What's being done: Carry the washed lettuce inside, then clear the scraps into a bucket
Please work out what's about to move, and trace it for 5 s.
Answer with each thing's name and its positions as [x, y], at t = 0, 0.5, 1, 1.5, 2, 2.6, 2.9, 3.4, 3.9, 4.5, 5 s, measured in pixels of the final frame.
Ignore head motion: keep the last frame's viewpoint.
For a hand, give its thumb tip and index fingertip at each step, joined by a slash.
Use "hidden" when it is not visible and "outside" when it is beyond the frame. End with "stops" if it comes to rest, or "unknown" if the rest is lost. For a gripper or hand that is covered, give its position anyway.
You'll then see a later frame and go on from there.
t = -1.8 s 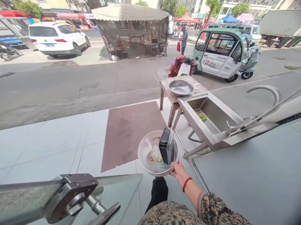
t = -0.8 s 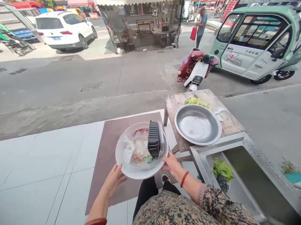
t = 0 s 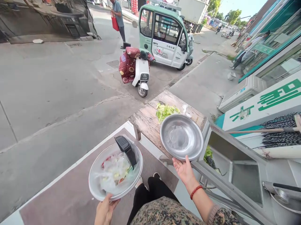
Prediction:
white plastic waste bucket: [116, 171] [108, 163] [101, 142] [117, 115] [127, 112] stops
stainless steel basin: [182, 137] [182, 137] [182, 137] [182, 137] [182, 137] [182, 137] [182, 137] [187, 135] [178, 101] [145, 82] [167, 86]
pile of pale lettuce leaves: [166, 111] [166, 111] [166, 111] [166, 111] [166, 111] [166, 111] [166, 111] [166, 111] [166, 111] [166, 111] [160, 112]
crumpled white tissue: [187, 111] [187, 111] [187, 111] [187, 111] [187, 111] [187, 111] [187, 111] [187, 111] [186, 108] [184, 105] [176, 110]
left hand: [114, 192]/[111, 190] [105, 182]/[103, 183] [102, 153]/[100, 155] [118, 128]/[117, 128] [131, 129]/[132, 131] [129, 110]/[130, 111] [136, 116]/[136, 116] [161, 114]/[158, 115] [163, 108]/[164, 106] [139, 94]/[139, 92] [159, 94]/[159, 92]
right hand: [184, 154]/[179, 157] [168, 163]/[167, 161] [145, 134]/[146, 129] [138, 128]/[140, 120] [137, 126]/[140, 121] [136, 121]/[140, 117] [167, 142]/[162, 143] [191, 150]/[190, 151] [184, 116]/[182, 117] [181, 105]/[184, 108] [165, 115]/[167, 111]

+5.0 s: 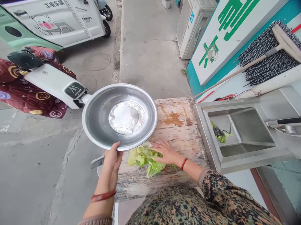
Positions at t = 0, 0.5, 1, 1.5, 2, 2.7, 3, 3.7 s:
stainless steel basin: [120, 117] [166, 110] [168, 112] stops
pile of pale lettuce leaves: [147, 159] [153, 159] [150, 161] [153, 160] [157, 164] [98, 222] [99, 201] [92, 180]
crumpled white tissue: [159, 125] [155, 143] [148, 141] [151, 143] [153, 144] [98, 187] hidden hidden
left hand: [121, 142]/[118, 138] [154, 124]/[154, 124] [149, 164]/[144, 144] [151, 176]/[142, 153] [151, 168]/[150, 151] [95, 220]/[96, 198] [93, 199]/[93, 189] [92, 198]/[95, 194]
right hand: [157, 156]/[153, 146] [164, 152]/[161, 144] [153, 164]/[152, 149] [163, 170]/[159, 147] [154, 162]/[150, 153] [96, 212]/[97, 202] [87, 196]/[92, 188] [104, 189]/[109, 185]

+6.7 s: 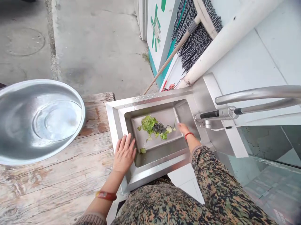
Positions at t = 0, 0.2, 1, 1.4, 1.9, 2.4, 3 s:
bunch of green lettuce scraps: [149, 124] [149, 124] [149, 124] [149, 124] [149, 124] [149, 124] [140, 134]
thin green vegetable stem: [176, 116] [175, 115] [143, 137] [140, 146] stops
steel wool scourer: [159, 128] [159, 128] [159, 128] [158, 127] [169, 116] [169, 114] [169, 114]
left hand: [135, 148]/[136, 139] [135, 149]/[135, 139] [149, 151]/[146, 137] [132, 146]/[135, 139] stops
right hand: [177, 122]/[178, 121] [174, 121]/[175, 120] [143, 146]/[143, 147] [159, 132]/[160, 128] [173, 117]/[173, 118] [163, 137]/[164, 134] [140, 137]/[142, 127]

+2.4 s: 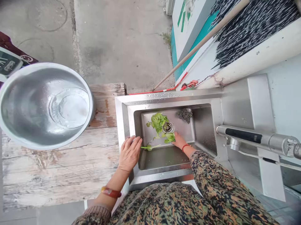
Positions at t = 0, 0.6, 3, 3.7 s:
bunch of green lettuce scraps: [159, 122] [148, 132] [150, 140] [150, 140]
round metal drain strainer: [167, 127] [167, 127] [148, 125] [166, 128]
right hand: [171, 138]/[172, 135] [147, 134]/[150, 123] [148, 119]/[149, 118] [163, 131]/[163, 128]

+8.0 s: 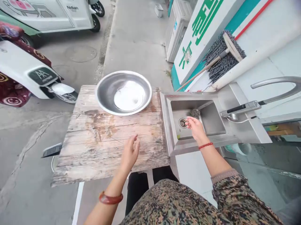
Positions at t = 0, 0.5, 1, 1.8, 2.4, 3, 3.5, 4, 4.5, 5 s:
small handful of lettuce bits: [179, 136] [179, 136] [179, 136] [173, 134] [180, 125] [157, 130] hidden hidden hidden hidden
left hand: [138, 141]/[137, 135] [172, 123]/[166, 114] [171, 124]/[166, 115] [171, 125]/[167, 114] [172, 125]/[167, 115] [149, 145]/[143, 137] outside outside outside [61, 209]/[64, 204]
right hand: [186, 118]/[184, 118] [177, 130]/[177, 130] [177, 130]/[177, 129] [169, 139]/[167, 137] [175, 131]/[175, 133] [156, 130]/[156, 128] outside [1, 215]/outside [44, 187]/[44, 182] [48, 169]/[45, 169]

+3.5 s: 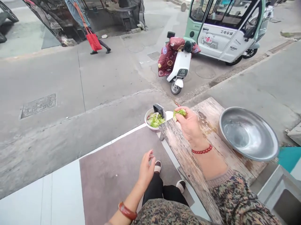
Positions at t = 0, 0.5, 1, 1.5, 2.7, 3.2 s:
left hand: [154, 158]/[153, 151] [140, 154]/[140, 150] [150, 152]/[150, 148] [147, 131]/[147, 129] [159, 126]/[160, 124] [155, 118]/[156, 117]
right hand: [175, 115]/[176, 112] [153, 113]/[153, 109] [174, 122]/[172, 119] [171, 114]/[169, 112] [169, 114]/[168, 108] [169, 115]/[168, 110]

